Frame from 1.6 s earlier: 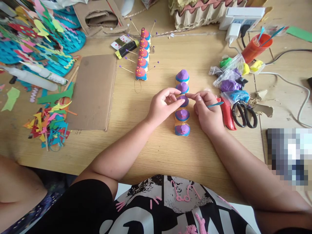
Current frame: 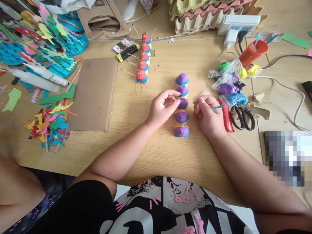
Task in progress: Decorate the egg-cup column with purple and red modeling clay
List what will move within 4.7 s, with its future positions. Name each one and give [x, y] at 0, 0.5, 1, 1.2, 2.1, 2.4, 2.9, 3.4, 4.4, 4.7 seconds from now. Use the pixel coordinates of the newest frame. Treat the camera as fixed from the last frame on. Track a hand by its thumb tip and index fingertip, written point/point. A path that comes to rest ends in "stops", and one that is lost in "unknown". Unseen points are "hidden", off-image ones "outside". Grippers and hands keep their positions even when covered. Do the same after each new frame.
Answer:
blue plastic sculpting tool: [218, 107] [216, 109] [217, 108] [218, 107] [219, 106] [213, 108] [211, 110] [208, 112] [211, 111] [212, 110]
left hand: [182, 100]/[179, 96] [180, 100]/[179, 95] [180, 99]/[179, 95] [180, 99]/[179, 95] [180, 99]/[179, 95] [180, 99]/[180, 95] [188, 108]/[188, 105] [188, 108]/[187, 108] [187, 105]/[186, 105] [187, 107]/[187, 105]
right hand: [200, 95]/[195, 104] [194, 99]/[192, 103] [195, 100]/[191, 108] [193, 101]/[191, 105] [197, 98]/[194, 110] [190, 103]/[190, 108] [191, 101]/[189, 114] [190, 104]/[188, 115] [190, 104]/[189, 110] [192, 102]/[189, 110]

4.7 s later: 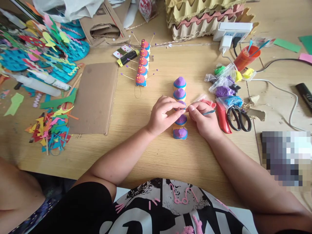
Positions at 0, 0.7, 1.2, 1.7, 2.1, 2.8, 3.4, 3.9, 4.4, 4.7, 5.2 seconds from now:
right hand: [188, 105]/[187, 112] [189, 104]/[187, 112] [188, 106]/[186, 113] [186, 107]/[185, 115] [185, 108]/[183, 114] [188, 105]/[185, 116] [186, 106]/[184, 114] [186, 106]/[184, 114] [187, 106]/[187, 118] [185, 108]/[184, 115] [183, 109]/[182, 114]

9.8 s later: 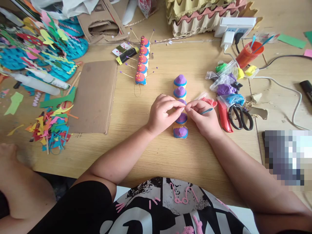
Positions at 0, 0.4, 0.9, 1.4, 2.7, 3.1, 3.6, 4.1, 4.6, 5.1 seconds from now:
blue plastic sculpting tool: [207, 110] [208, 110] [207, 110] [207, 110] [210, 105] [201, 111] [198, 112] stops
left hand: [183, 106]/[184, 107] [182, 106]/[185, 105] [182, 106]/[185, 107] [182, 106]/[184, 106] [176, 100]/[178, 98] stops
right hand: [184, 107]/[185, 109] [184, 106]/[185, 109] [183, 107]/[185, 109] [183, 106]/[185, 109] [197, 99]/[195, 98] [198, 113]/[197, 113] [195, 114]/[195, 115] [195, 114]/[195, 115] [194, 112]/[195, 113] [193, 113]/[194, 115]

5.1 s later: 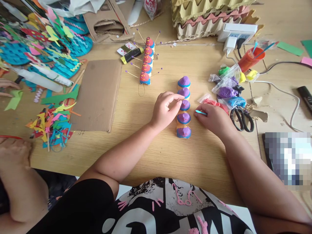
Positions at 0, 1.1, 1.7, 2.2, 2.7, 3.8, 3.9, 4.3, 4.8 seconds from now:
blue plastic sculpting tool: [201, 112] [201, 109] [201, 108] [205, 107] [203, 107] [203, 106] [203, 106] [202, 105] [220, 101]
right hand: [196, 114]/[197, 116] [187, 105]/[187, 106] [186, 104]/[187, 105] [188, 104]/[190, 104] [186, 105]/[189, 105] [185, 105]/[189, 105] [185, 105]/[189, 105] [185, 105]/[190, 105] [201, 96]/[203, 97]

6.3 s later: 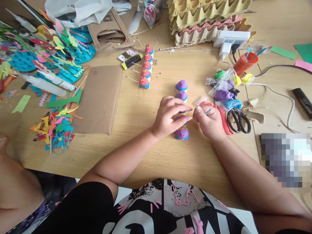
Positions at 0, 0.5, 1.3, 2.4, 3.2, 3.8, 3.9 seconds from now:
left hand: [191, 115]/[190, 111] [189, 113]/[188, 114] [183, 107]/[185, 105] [184, 108]/[186, 108] [185, 109]/[188, 109] [189, 114]/[189, 111] [189, 113]/[189, 112]
right hand: [194, 106]/[197, 121] [194, 107]/[191, 117] [193, 107]/[198, 117] [196, 106]/[195, 114] [193, 107]/[193, 110] [188, 113]/[192, 121] [188, 113]/[193, 122]

